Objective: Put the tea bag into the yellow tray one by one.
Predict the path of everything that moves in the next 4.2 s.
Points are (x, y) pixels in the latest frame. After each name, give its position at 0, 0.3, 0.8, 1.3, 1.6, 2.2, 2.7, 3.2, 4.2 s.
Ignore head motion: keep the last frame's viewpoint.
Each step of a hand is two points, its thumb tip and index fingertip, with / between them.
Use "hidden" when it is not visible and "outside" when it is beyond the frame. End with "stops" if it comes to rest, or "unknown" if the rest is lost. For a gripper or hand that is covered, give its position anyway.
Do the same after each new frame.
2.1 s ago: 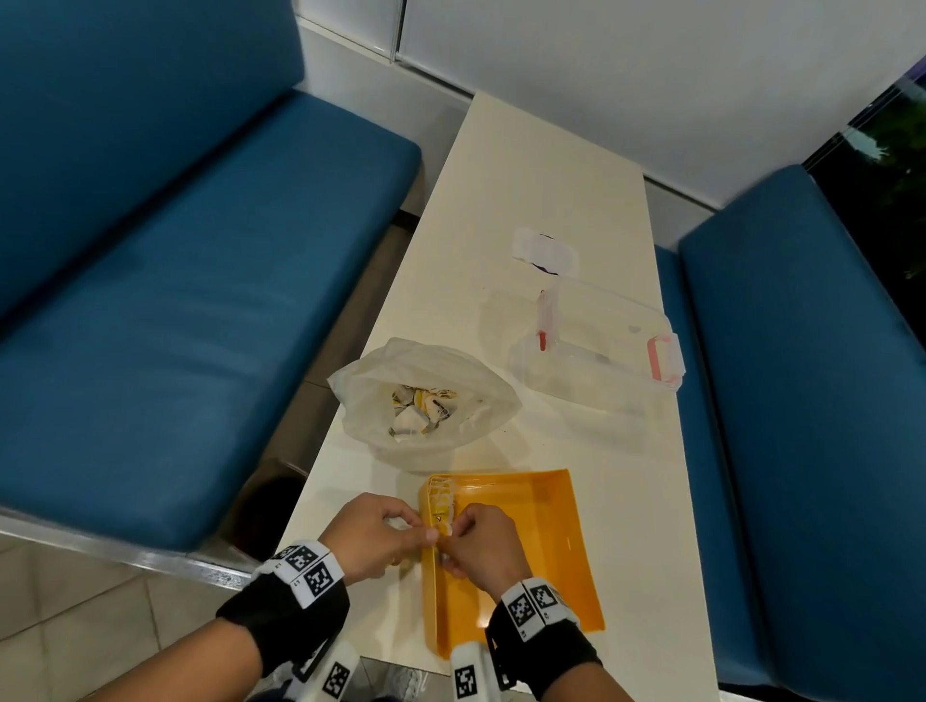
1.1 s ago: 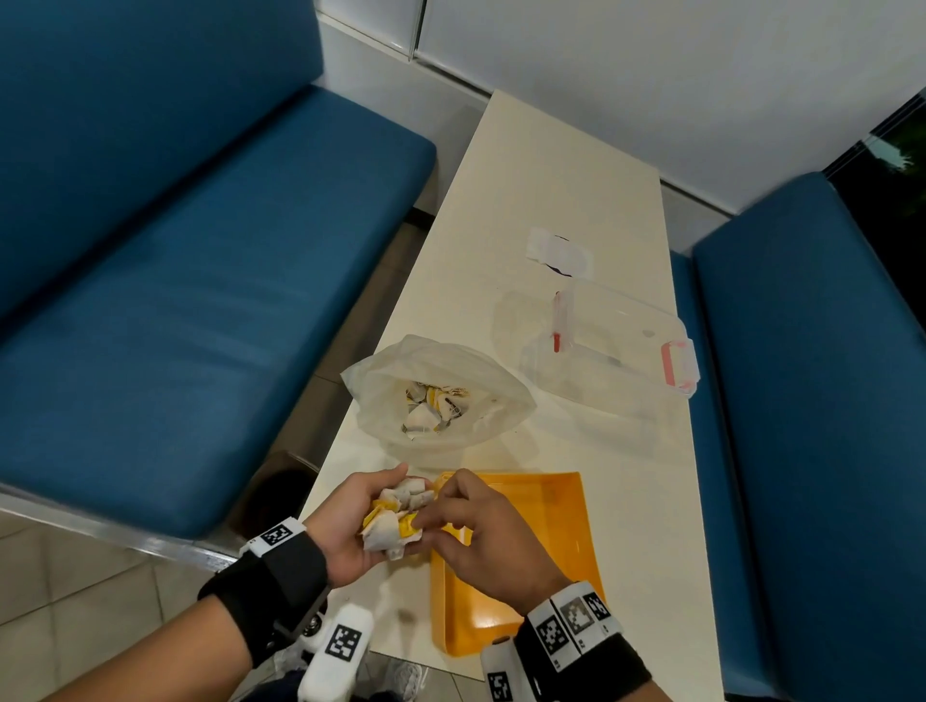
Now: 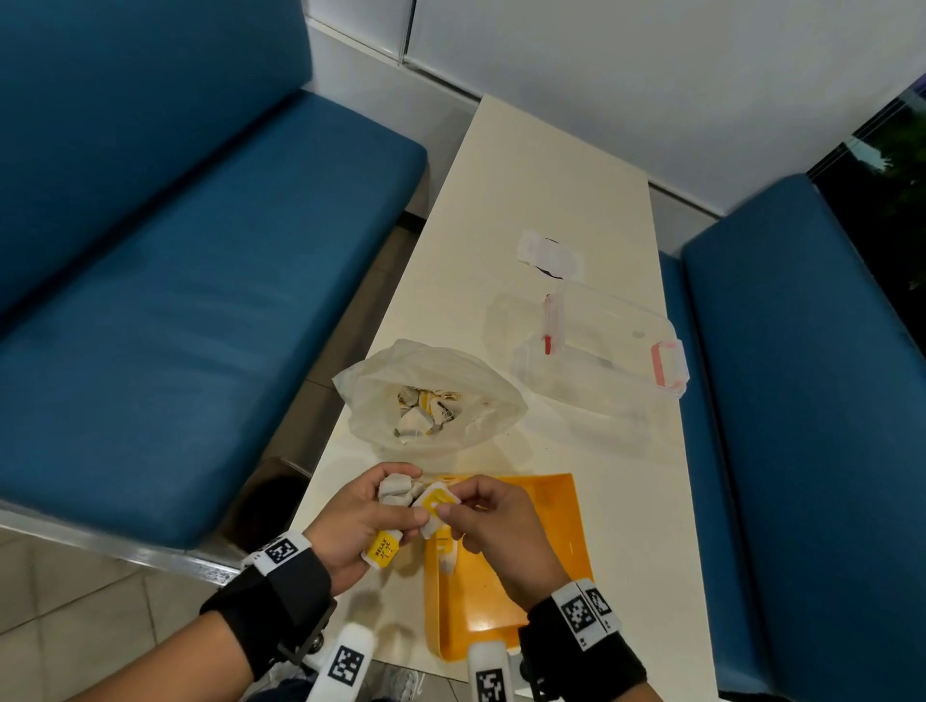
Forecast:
small bunch of tea bags: (388, 521) (372, 535) (382, 553) (398, 530) (397, 528) (378, 531) (386, 520) (381, 529) (402, 507)
yellow-tagged tea bag: (435, 505) (468, 505) (473, 559) (451, 551) (448, 546) hidden hidden (447, 567) (447, 567)
yellow-tagged tea bag: hidden hidden hidden hidden hidden (367, 550) (380, 537) (423, 506) (467, 517)
left hand: (427, 520)/(424, 476) (414, 498)/(408, 488) (442, 498)/(423, 505) (443, 519)/(425, 509) (444, 519)/(427, 510) (405, 479)/(412, 497) (406, 475)/(414, 487) (404, 495)/(413, 487) (441, 517)/(433, 513)
right hand: (439, 507)/(445, 507) (474, 499)/(483, 500) (482, 551)/(485, 550) (455, 566)/(453, 558) (450, 565)/(452, 546) (423, 531)/(418, 514) (384, 540)/(375, 503) (431, 507)/(442, 503) (475, 515)/(480, 514)

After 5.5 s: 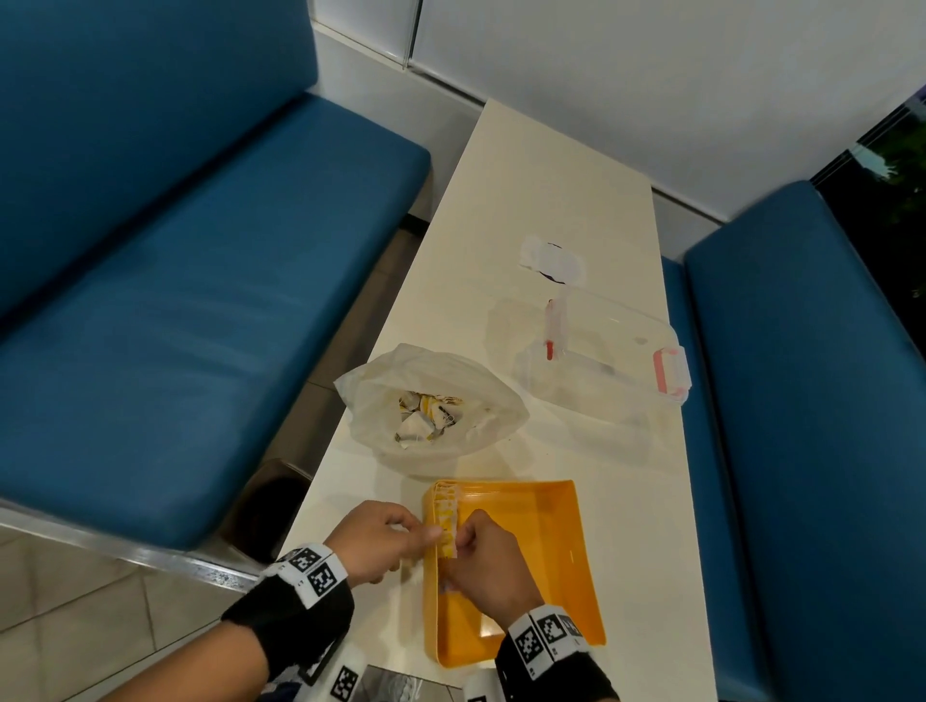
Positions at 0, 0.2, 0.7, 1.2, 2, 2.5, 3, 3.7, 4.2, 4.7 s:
small bunch of tea bags: (386, 529) (383, 532) (390, 509) (395, 495) (403, 520) (405, 531) (402, 531) (396, 516) (386, 524) (408, 508)
yellow-tagged tea bag: (447, 554) (448, 581) (448, 581) (448, 581) hidden hidden hidden hidden hidden hidden
yellow-tagged tea bag: hidden hidden hidden (452, 512) (461, 576) (450, 573) (447, 565) (448, 582) (449, 596) (449, 596)
left hand: (443, 528)/(425, 543) (406, 480)/(420, 507) (402, 471)/(425, 488) (425, 507)/(432, 485) (448, 530)/(429, 532) (447, 547)/(424, 545) (445, 543)/(424, 549) (401, 473)/(430, 495) (408, 493)/(415, 496) (440, 522)/(432, 524)
right hand: (448, 566)/(459, 547) (438, 524)/(441, 508) (403, 529)/(392, 525) (464, 509)/(472, 511) (467, 568)/(474, 563) (453, 596)/(455, 579) (448, 585)/(451, 562) (395, 545)/(385, 512) (454, 504)/(448, 472) (441, 518)/(425, 481)

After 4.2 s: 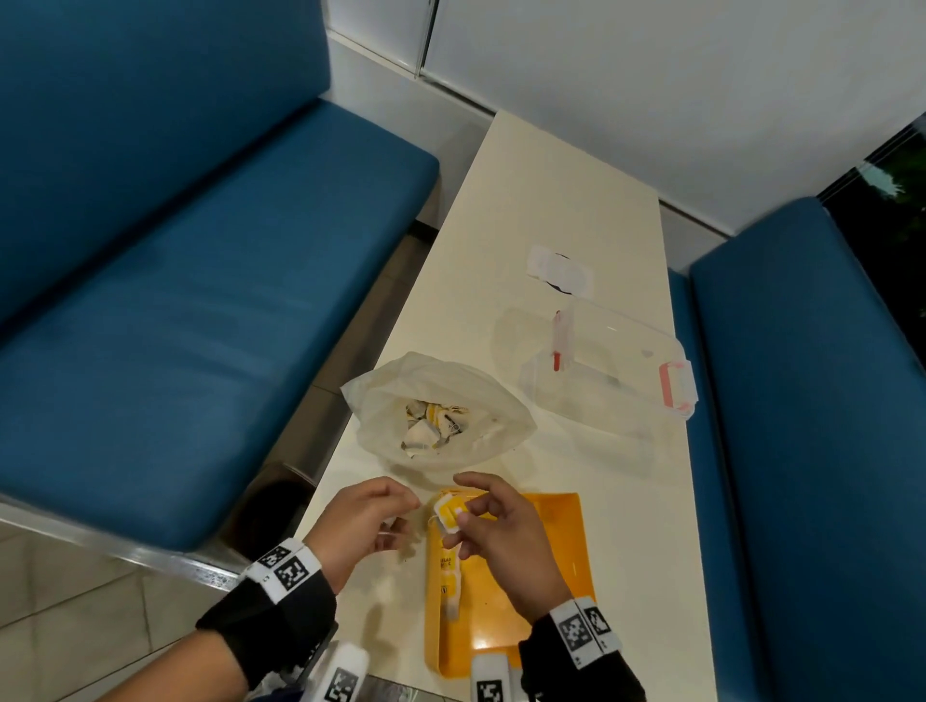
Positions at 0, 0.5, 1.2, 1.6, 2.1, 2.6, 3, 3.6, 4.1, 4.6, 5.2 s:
small bunch of tea bags: (391, 533) (414, 517) (423, 532) (410, 537) (410, 538) (410, 539) (409, 540) hidden hidden hidden hidden
yellow-tagged tea bag: (450, 514) (446, 514) (469, 547) (476, 613) (459, 613) (458, 630) (458, 630) (458, 630) (458, 630) (458, 630) hidden
yellow-tagged tea bag: hidden hidden hidden hidden hidden hidden hidden (424, 539) (443, 539) (446, 554) (474, 620)
left hand: (414, 502)/(420, 506) (445, 533)/(437, 534) (463, 550)/(453, 549) (446, 549)/(437, 534) (448, 561)/(432, 549) (424, 525)/(428, 528) (398, 536)/(428, 513) (429, 557)/(438, 495) (439, 551)/(444, 508) (438, 514)/(460, 510) (412, 524)/(433, 537)
right hand: (459, 514)/(454, 482) (446, 528)/(432, 491) (469, 533)/(478, 534) (475, 591)/(487, 586) (458, 619)/(460, 601) (455, 585)/(467, 570) (434, 552)/(431, 530) (433, 543)/(437, 532) (443, 535)/(456, 523) (451, 532)/(460, 526) (478, 590)/(482, 588)

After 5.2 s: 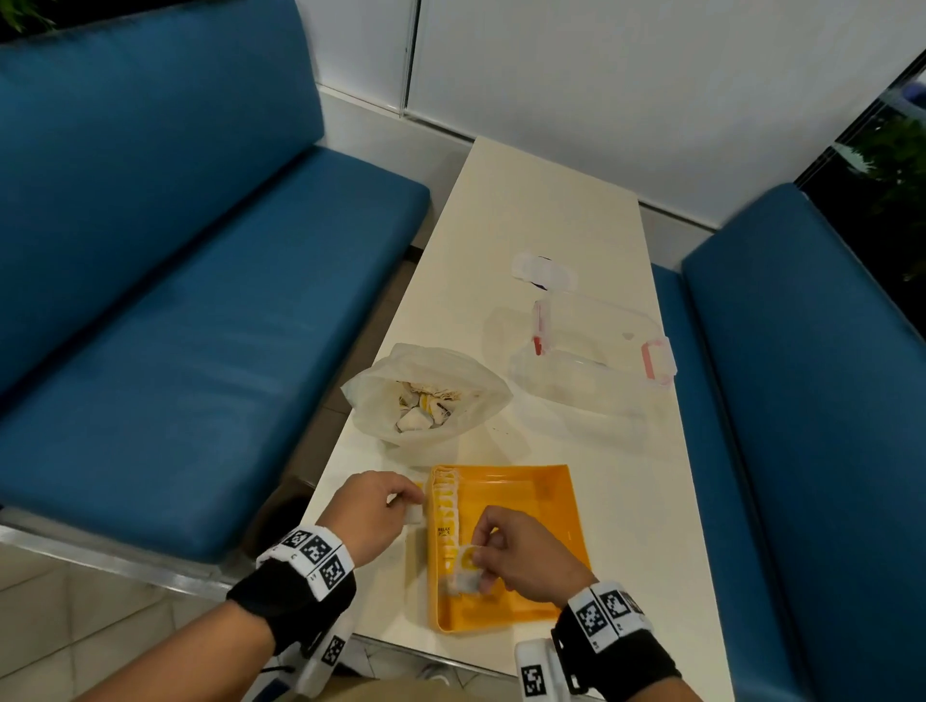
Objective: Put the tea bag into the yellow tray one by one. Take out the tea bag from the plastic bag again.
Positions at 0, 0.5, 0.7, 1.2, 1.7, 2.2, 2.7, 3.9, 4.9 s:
translucent plastic bag: (425, 398) (425, 398) (425, 398) (425, 398) (425, 398) (425, 398) (425, 398) (426, 363) (430, 353)
yellow-tagged tea bag: (466, 572) (455, 590) (453, 591) (451, 589) (451, 589) hidden hidden hidden hidden
yellow-tagged tea bag: (412, 511) hidden hidden hidden (446, 508) (464, 573) (456, 586) (451, 595) hidden
left hand: (407, 495)/(426, 504) (451, 542)/(428, 521) (452, 542)/(429, 522) (433, 525)/(427, 508) (451, 517)/(453, 477) (445, 543)/(451, 512) (446, 562)/(452, 527) (442, 417)/(446, 409) (462, 390)/(459, 400)
right hand: (472, 551)/(475, 549) (456, 583)/(455, 579) (455, 573)/(450, 568) (449, 559)/(450, 549) (458, 503)/(462, 506) (471, 565)/(475, 560) (462, 596)/(461, 581) (490, 374)/(481, 377) (492, 370)/(484, 371)

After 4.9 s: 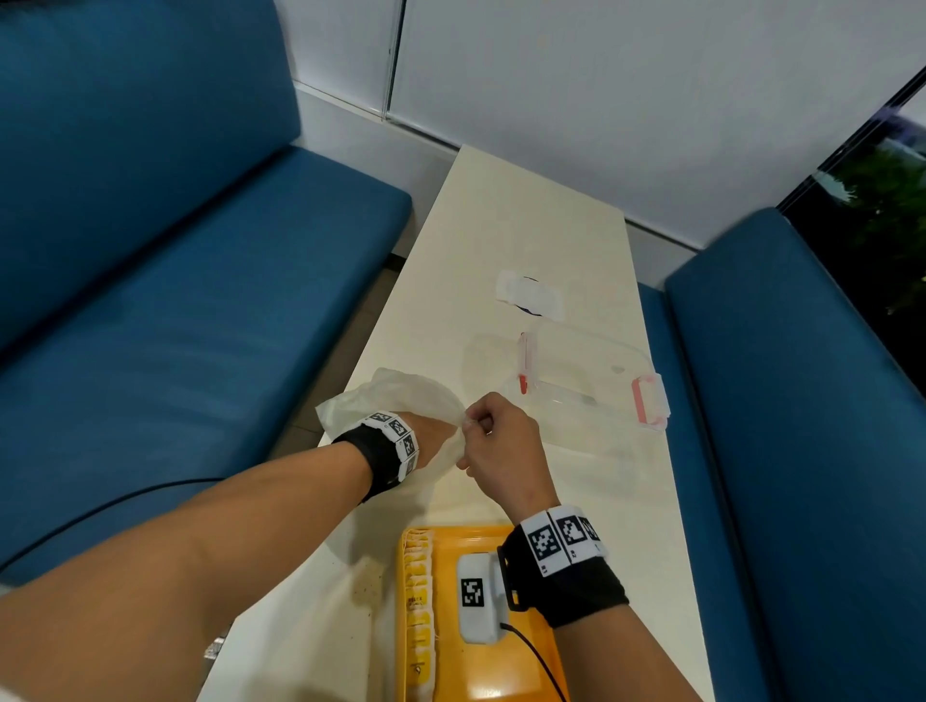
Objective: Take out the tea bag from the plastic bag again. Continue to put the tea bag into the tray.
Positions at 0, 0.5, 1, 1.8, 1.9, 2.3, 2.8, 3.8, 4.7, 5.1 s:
translucent plastic bag: (402, 401) (406, 398) (432, 409) (416, 443) stops
large bunch of tea bags: hidden hidden hidden (397, 406) (403, 412) (387, 480) (360, 534) (356, 525) (348, 527) (349, 536)
yellow-tagged tea bag: hidden hidden hidden hidden hidden hidden hidden (362, 578) (368, 580) (419, 584)
left hand: (438, 435)/(435, 446) (437, 429)/(448, 422) (428, 428)/(471, 414) (395, 386)/(410, 362) (393, 390)/(411, 367) (364, 443)/(391, 424) (350, 483)/(385, 485) (358, 482)/(373, 491) (341, 490)/(365, 492) (345, 497)/(367, 495)
right hand: (473, 422)/(464, 424) (488, 416)/(479, 420) (508, 412)/(498, 412) (459, 442)/(475, 416) (438, 457)/(471, 407) (407, 505)/(414, 448) (382, 517)/(364, 484) (363, 569)/(392, 533) (374, 547)/(371, 537) (417, 550)/(421, 548)

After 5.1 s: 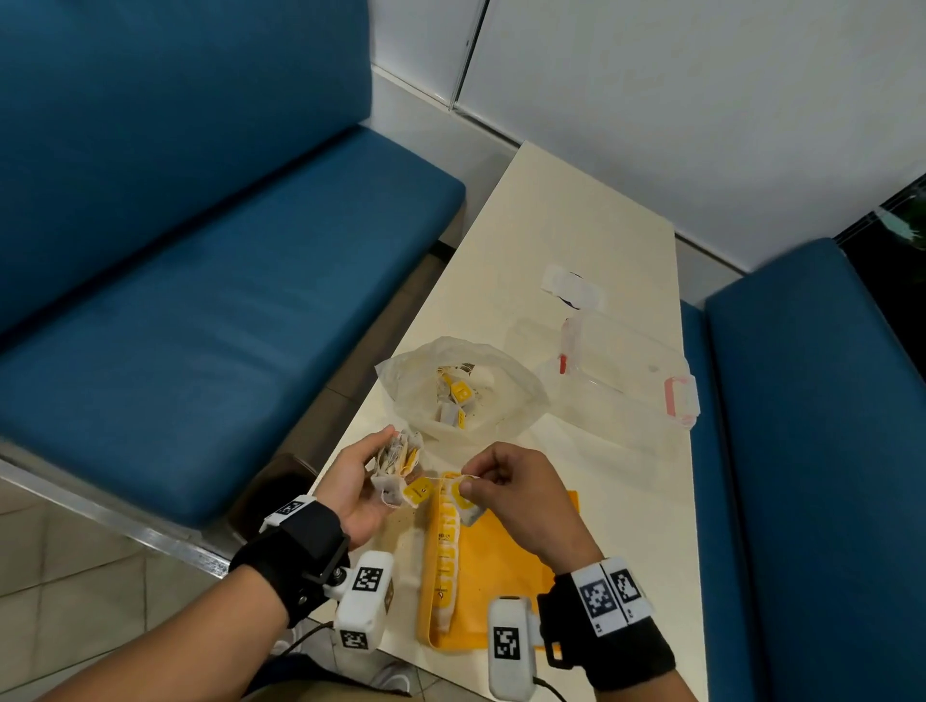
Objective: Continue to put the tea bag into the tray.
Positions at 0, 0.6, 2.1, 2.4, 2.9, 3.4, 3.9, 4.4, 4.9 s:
large bunch of tea bags: (396, 468) (392, 492) (412, 502) (412, 501) (426, 478) (412, 481) (415, 505) stops
yellow-tagged tea bag: (467, 499) (483, 472) (446, 608) (445, 617) (443, 633) stops
yellow-tagged tea bag: hidden hidden hidden hidden hidden (461, 509) (482, 500) (472, 492) (472, 489)
left hand: (398, 431)/(414, 437) (414, 452)/(421, 465) (433, 462)/(435, 470) (432, 461)/(434, 469) (437, 446)/(444, 454) (425, 448)/(424, 454) (447, 488)/(424, 480) stops
right hand: (461, 481)/(464, 479) (481, 462)/(486, 462) (449, 632)/(447, 594) (435, 636)/(448, 580) (411, 515)/(402, 498) (467, 501)/(458, 493) (500, 490)/(486, 490) (481, 480)/(481, 482) (476, 478)/(479, 473)

